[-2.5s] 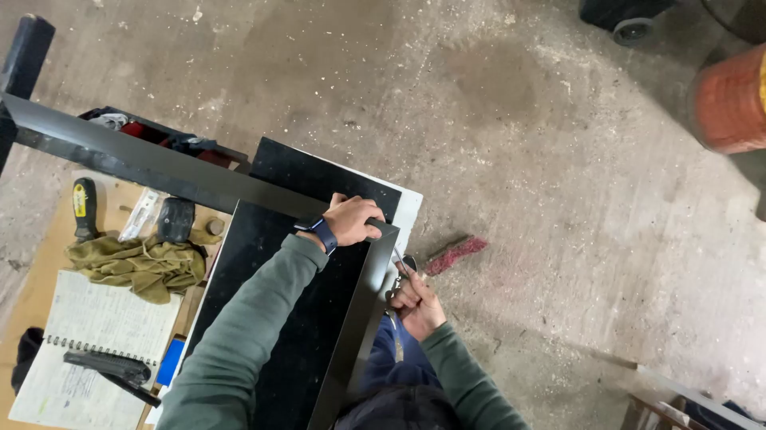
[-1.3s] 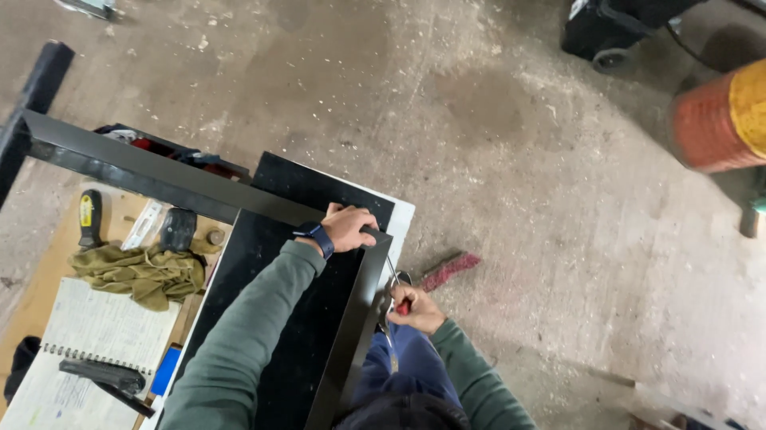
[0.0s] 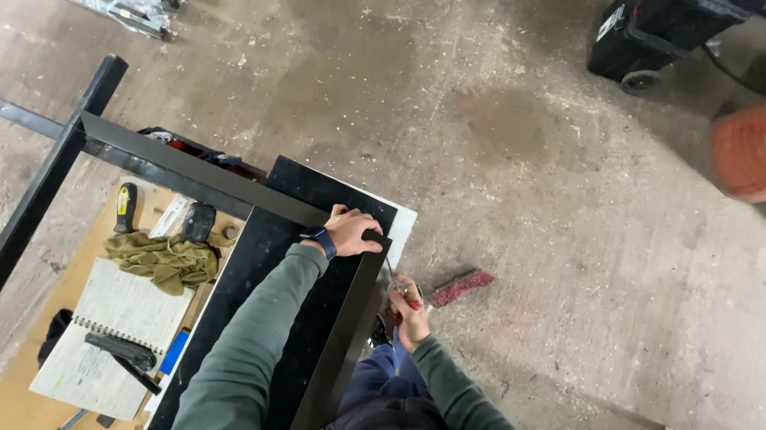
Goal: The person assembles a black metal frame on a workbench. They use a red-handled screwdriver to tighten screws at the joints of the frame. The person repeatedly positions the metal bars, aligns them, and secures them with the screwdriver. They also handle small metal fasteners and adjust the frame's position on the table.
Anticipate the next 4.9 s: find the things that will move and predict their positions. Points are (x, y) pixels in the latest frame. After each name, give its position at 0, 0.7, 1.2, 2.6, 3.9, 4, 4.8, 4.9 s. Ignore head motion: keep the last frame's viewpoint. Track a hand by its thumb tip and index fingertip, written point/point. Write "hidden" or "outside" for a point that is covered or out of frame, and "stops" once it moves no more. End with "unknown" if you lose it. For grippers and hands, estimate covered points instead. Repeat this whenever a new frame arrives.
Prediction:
red T-handle hex screwdriver: (406, 294) (403, 295) (397, 280) (398, 293) (397, 298) (402, 303) (403, 301) (405, 297)
U-shaped black metal frame: (332, 364) (347, 351) (355, 332) (358, 343) (325, 375) (331, 374) (338, 365) (337, 365)
left hand: (379, 250)/(377, 236) (375, 250)/(373, 243) (375, 246)/(370, 238) (380, 245)/(378, 238) (392, 245)/(373, 236) (393, 245)/(374, 237) (390, 239)/(374, 238) (390, 240)/(375, 238)
right hand: (392, 295)/(396, 276) (395, 292)/(395, 274) (399, 299)/(400, 267) (400, 309)/(402, 293) (380, 315)/(385, 305) (384, 309)/(387, 299) (392, 295)/(395, 277) (393, 293)/(396, 276)

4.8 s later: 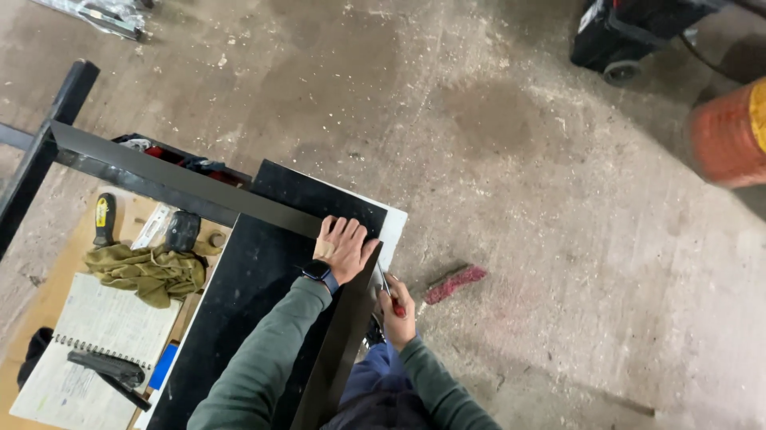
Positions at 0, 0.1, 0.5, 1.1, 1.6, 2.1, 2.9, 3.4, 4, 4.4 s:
red T-handle hex screwdriver: (393, 299) (394, 294) (395, 288) (393, 296) (392, 280) (390, 289) (406, 313) (414, 235) (433, 222) (423, 223)
U-shaped black metal frame: (328, 370) (327, 370) (325, 369) (330, 362) (331, 360) (326, 373) (322, 341) outside outside outside
left hand: (376, 237)/(360, 237) (376, 239)/(360, 237) (375, 236)/(360, 235) (373, 237)/(369, 229) (370, 247)/(370, 233) (371, 246)/(370, 231) (391, 327)/(408, 306) (388, 286)/(346, 259) (369, 266)/(363, 258) (383, 278)/(369, 248)
right hand: (381, 294)/(384, 275) (383, 291)/(385, 273) (390, 289)/(391, 286) (396, 311)/(402, 293) (404, 301)/(393, 285) (389, 303)/(391, 294) (430, 324)/(415, 288) (450, 249)/(446, 248) (460, 229)/(455, 228) (462, 233)/(458, 231)

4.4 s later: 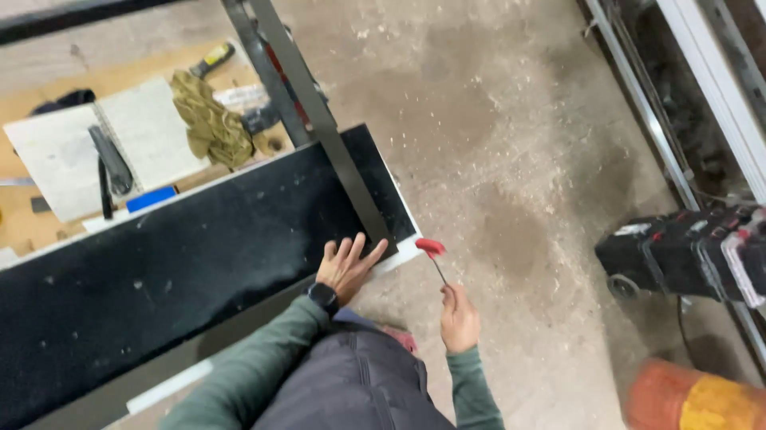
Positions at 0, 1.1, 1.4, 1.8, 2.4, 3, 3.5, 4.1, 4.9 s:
red T-handle hex screwdriver: (434, 257) (422, 245) (417, 247) (399, 249) (164, 258) (165, 273) stops
U-shaped black metal frame: (186, 356) (186, 342) (182, 341) (121, 381) (177, 347) (154, 391) outside outside outside
left hand: (368, 272)/(382, 240) (377, 270)/(375, 233) (374, 263)/(390, 241) (349, 284)/(348, 257) outside outside unknown
right hand: (449, 292)/(446, 288) (440, 277)/(438, 272) (435, 280)/(434, 279) (420, 281)/(417, 277) (215, 236)/(205, 205) (409, 201)/(433, 173) (385, 317)/(422, 312) (443, 420)/(444, 406) (472, 337)/(505, 322)

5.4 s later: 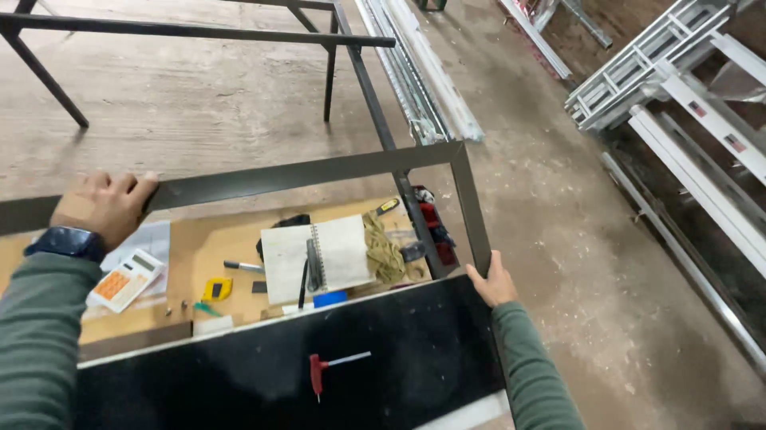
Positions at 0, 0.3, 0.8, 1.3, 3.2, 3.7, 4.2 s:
U-shaped black metal frame: (227, 185) (230, 166) (240, 147) (261, 155) stops
left hand: (142, 206)/(148, 181) (191, 183)/(196, 164) (227, 174)/(223, 143) outside unknown
right hand: (468, 264)/(486, 251) (447, 227)/(464, 217) (442, 218)/(464, 201) (431, 306)/(441, 291) outside (407, 421)/outside (404, 418)/outside

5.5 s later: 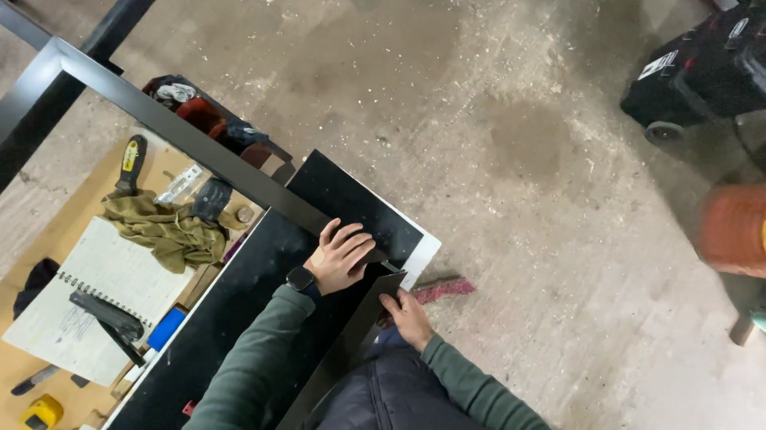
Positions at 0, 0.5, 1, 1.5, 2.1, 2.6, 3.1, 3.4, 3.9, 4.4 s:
U-shaped black metal frame: (30, 96) (40, 108) (46, 110) (49, 111) (48, 116) outside outside outside outside outside
straight black metal bar: (323, 380) (326, 383) (331, 384) (327, 391) (311, 394) outside outside outside outside outside
left hand: (362, 269)/(373, 246) (355, 261)/(373, 245) (379, 275)/(390, 260) (380, 275)/(387, 262) (376, 272)/(385, 265) (328, 310)/(327, 291) outside outside outside outside
right hand: (383, 297)/(379, 298) (389, 299)/(385, 302) (388, 304)/(382, 305) (386, 304)/(382, 299) (374, 296)/(369, 294) (361, 301)/(363, 304) outside outside outside outside

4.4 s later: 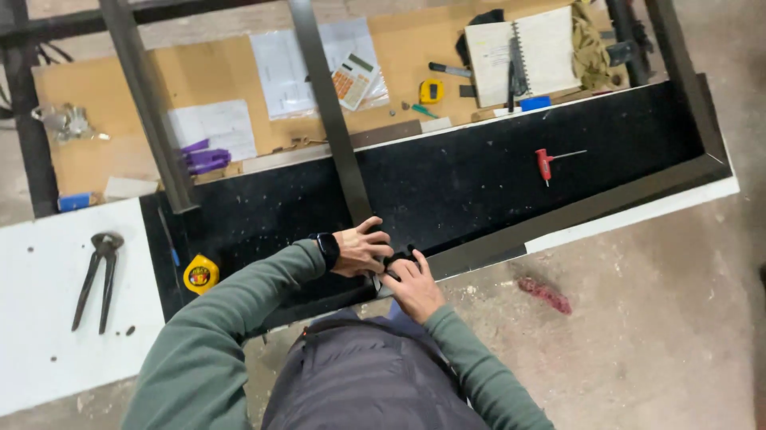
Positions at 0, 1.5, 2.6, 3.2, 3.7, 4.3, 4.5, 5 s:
U-shaped black metal frame: (329, 119) (320, 98) (330, 87) (325, 86) (326, 88) (331, 81) stops
straight black metal bar: (557, 221) (560, 208) (569, 216) (568, 205) (569, 208) (557, 215) (553, 217) (560, 209)
left hand: (366, 271)/(378, 270) (354, 258)/(376, 227) (373, 243)/(372, 218) (376, 239)/(374, 217) (377, 241)/(375, 219) (382, 245)/(397, 222) (368, 268)/(400, 252) (370, 257)/(390, 259)

